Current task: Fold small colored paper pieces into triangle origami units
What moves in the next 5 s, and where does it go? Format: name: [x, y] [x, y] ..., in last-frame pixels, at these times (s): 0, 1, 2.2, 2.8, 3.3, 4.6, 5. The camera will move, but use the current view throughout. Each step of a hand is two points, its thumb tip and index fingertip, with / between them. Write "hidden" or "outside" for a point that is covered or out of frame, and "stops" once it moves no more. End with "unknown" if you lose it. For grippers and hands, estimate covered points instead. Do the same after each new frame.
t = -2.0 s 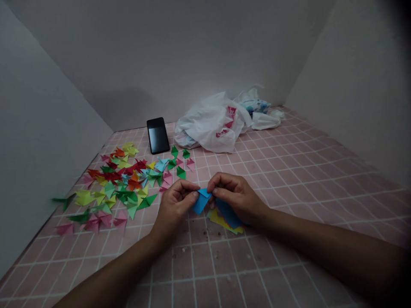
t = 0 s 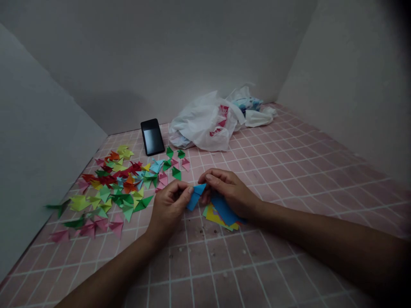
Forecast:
blue folded paper piece: [196, 196] [194, 196] [194, 201] [195, 204] [197, 205] [198, 202] [206, 192]
left hand: [194, 188]/[193, 194] [195, 186]/[192, 194] [198, 189]/[195, 190] [200, 189]/[196, 196] [202, 191]/[195, 196] [196, 189]/[191, 196] [196, 193]/[196, 194]
right hand: [205, 177]/[202, 185] [202, 183]/[204, 191] [201, 189]/[203, 194] [202, 192]/[203, 197] [201, 191]/[202, 196] [200, 188]/[206, 196] [198, 191]/[203, 201]

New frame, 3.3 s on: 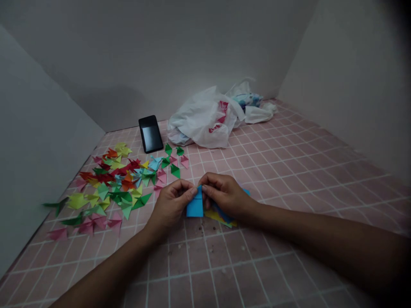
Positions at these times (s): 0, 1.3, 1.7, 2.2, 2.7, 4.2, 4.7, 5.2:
blue folded paper piece: [195, 203] [197, 199] [204, 189] [201, 193] [197, 196] [198, 195] [195, 190] [198, 188]
left hand: [200, 189]/[194, 193] [195, 186]/[190, 194] [194, 190]/[194, 192] [199, 190]/[191, 188] [194, 187]/[187, 183] [197, 187]/[196, 185] [193, 185]/[192, 183] [195, 189]/[192, 181]
right hand: [200, 188]/[200, 193] [198, 185]/[204, 193] [196, 189]/[201, 198] [198, 190]/[199, 189] [205, 190]/[202, 191] [201, 186]/[203, 185] [198, 186]/[202, 186] [198, 186]/[205, 187]

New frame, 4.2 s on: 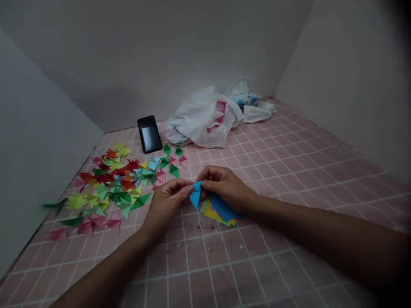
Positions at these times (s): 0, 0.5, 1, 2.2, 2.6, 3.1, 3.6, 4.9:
blue folded paper piece: [196, 194] [193, 189] [196, 187] [194, 187] [192, 186] [195, 188] stops
left hand: [195, 186]/[194, 185] [191, 184]/[190, 182] [193, 188]/[190, 180] [190, 185]/[188, 189] [189, 184]/[186, 188] [192, 187]/[189, 190] [194, 186]/[187, 184] [195, 186]/[188, 194]

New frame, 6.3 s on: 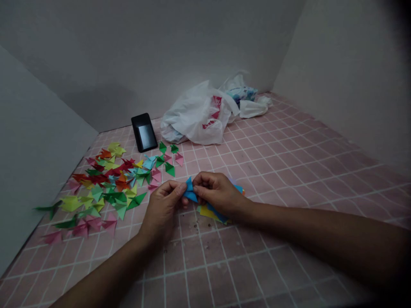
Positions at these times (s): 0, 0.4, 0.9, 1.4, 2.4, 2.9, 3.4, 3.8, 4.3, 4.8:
blue folded paper piece: [190, 190] [189, 190] [187, 192] [186, 194] [190, 195] [190, 194] [187, 196] [186, 199] [186, 204] [188, 205]
left hand: [189, 183]/[185, 192] [186, 182]/[183, 194] [184, 182]/[183, 195] [184, 183]/[184, 198] [193, 186]/[189, 193] [192, 185]/[189, 195] [190, 185]/[188, 196] [189, 187]/[185, 198] [193, 190]/[188, 201] [195, 190]/[188, 203]
right hand: [192, 190]/[194, 192] [190, 191]/[192, 194] [189, 194]/[192, 197] [188, 199]/[193, 200] [194, 188]/[194, 185] [194, 181]/[195, 183] [195, 185]/[193, 182] [193, 187]/[193, 189] [185, 194]/[197, 198] [190, 192]/[202, 200]

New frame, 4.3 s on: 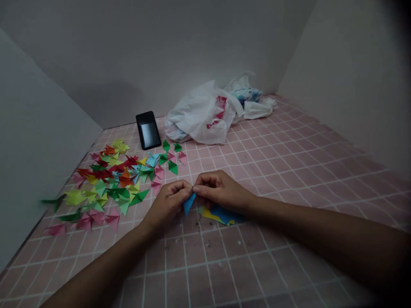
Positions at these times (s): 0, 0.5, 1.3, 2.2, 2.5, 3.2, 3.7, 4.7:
blue folded paper piece: [189, 202] [191, 202] [186, 195] [189, 179] [187, 180] [190, 181] [195, 182] [192, 181]
left hand: [196, 188]/[191, 198] [198, 188]/[191, 201] [195, 184]/[190, 197] [185, 177]/[192, 182] [189, 181]/[185, 190] [194, 184]/[190, 191] [196, 186]/[188, 194] [187, 180]/[187, 188]
right hand: [189, 191]/[200, 196] [193, 190]/[205, 198] [196, 175]/[200, 183] [198, 174]/[204, 182] [194, 183]/[200, 188] [191, 188]/[198, 194] [195, 181]/[202, 190] [194, 181]/[197, 190]

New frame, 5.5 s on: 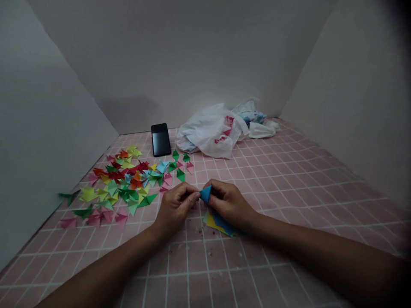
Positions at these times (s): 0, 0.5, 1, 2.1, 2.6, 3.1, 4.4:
blue folded paper piece: [206, 194] [205, 200] [208, 203] [207, 198] [206, 194] [199, 185] [198, 190]
left hand: [199, 194]/[199, 199] [202, 192]/[203, 197] [205, 195]/[205, 197] [202, 192]/[199, 198] [203, 192]/[202, 200] [198, 188]/[195, 190] [200, 196]/[195, 181]
right hand: [205, 197]/[209, 201] [208, 200]/[205, 205] [211, 198]/[209, 205] [210, 194]/[204, 189] [211, 193]/[203, 185] [203, 189]/[208, 180] [204, 193]/[204, 198]

